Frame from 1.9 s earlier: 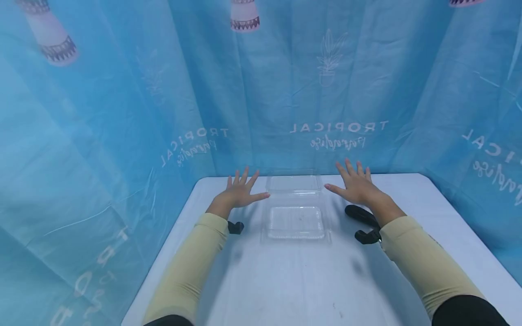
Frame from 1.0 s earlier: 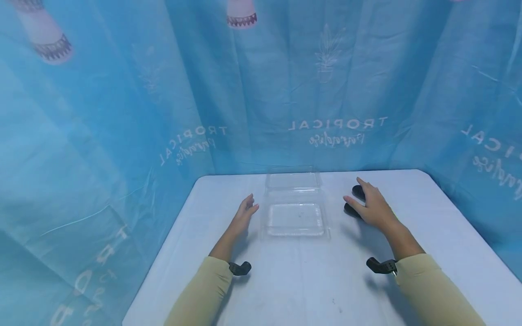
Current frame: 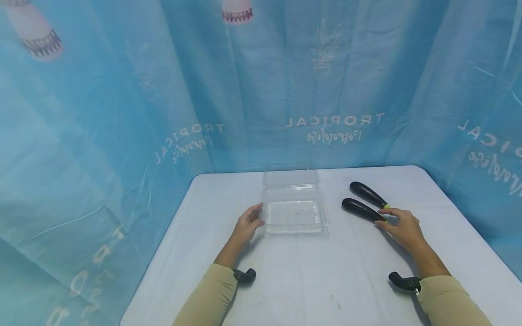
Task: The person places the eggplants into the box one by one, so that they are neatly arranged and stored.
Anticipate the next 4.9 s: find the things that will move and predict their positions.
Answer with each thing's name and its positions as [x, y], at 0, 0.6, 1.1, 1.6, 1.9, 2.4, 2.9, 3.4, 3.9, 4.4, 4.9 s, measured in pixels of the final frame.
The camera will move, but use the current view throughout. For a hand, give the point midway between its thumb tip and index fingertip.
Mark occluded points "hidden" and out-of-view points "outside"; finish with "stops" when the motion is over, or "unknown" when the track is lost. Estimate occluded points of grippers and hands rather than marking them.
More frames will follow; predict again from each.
dark purple eggplant with green stem: [364, 210] [364, 209] [360, 193] [317, 190] [299, 196] [289, 197] [284, 198] [285, 199] [286, 200] [288, 201] [292, 209]
right hand: [370, 217] [374, 214] [372, 199] [328, 192] [307, 195] [295, 194] [290, 195] [291, 196] [293, 195] [293, 195] [296, 192]

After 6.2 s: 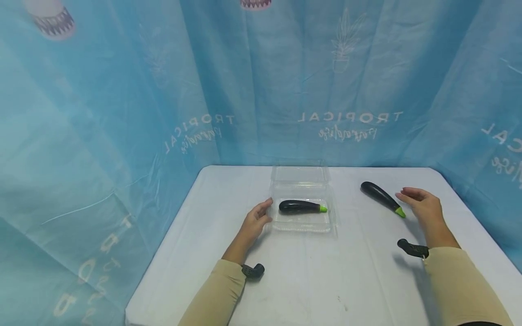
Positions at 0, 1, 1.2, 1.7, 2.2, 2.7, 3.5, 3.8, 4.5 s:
dark purple eggplant with green stem: [382, 197] [380, 198] [380, 198] [380, 194] [379, 191] [367, 183] [314, 196] [305, 206] [300, 214]
right hand: [392, 190] [384, 203] [384, 205] [388, 197] [388, 193] [377, 184] [321, 193] [312, 202] [304, 211]

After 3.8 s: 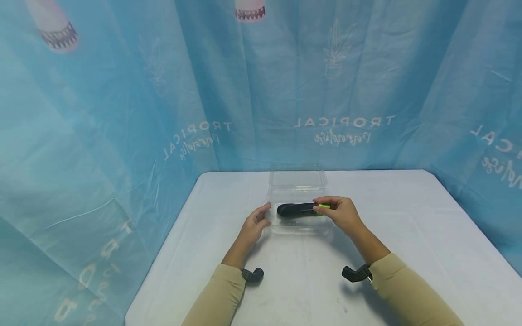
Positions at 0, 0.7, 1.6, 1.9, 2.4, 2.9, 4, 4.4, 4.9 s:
dark purple eggplant with green stem: [302, 208] [297, 217] [298, 223] stops
left hand: [264, 213] [264, 213] [262, 210] [256, 201] [258, 189] stops
right hand: [309, 204] [301, 214] [310, 203] [325, 192] [330, 189] [325, 189] stops

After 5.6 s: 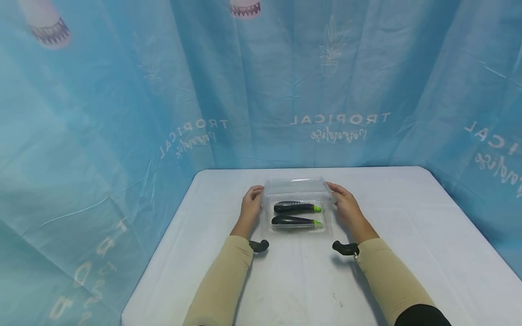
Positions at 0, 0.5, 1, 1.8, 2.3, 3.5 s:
left hand: [259, 189] [258, 191] [259, 203] stops
right hand: [322, 188] [321, 187] [322, 202] stops

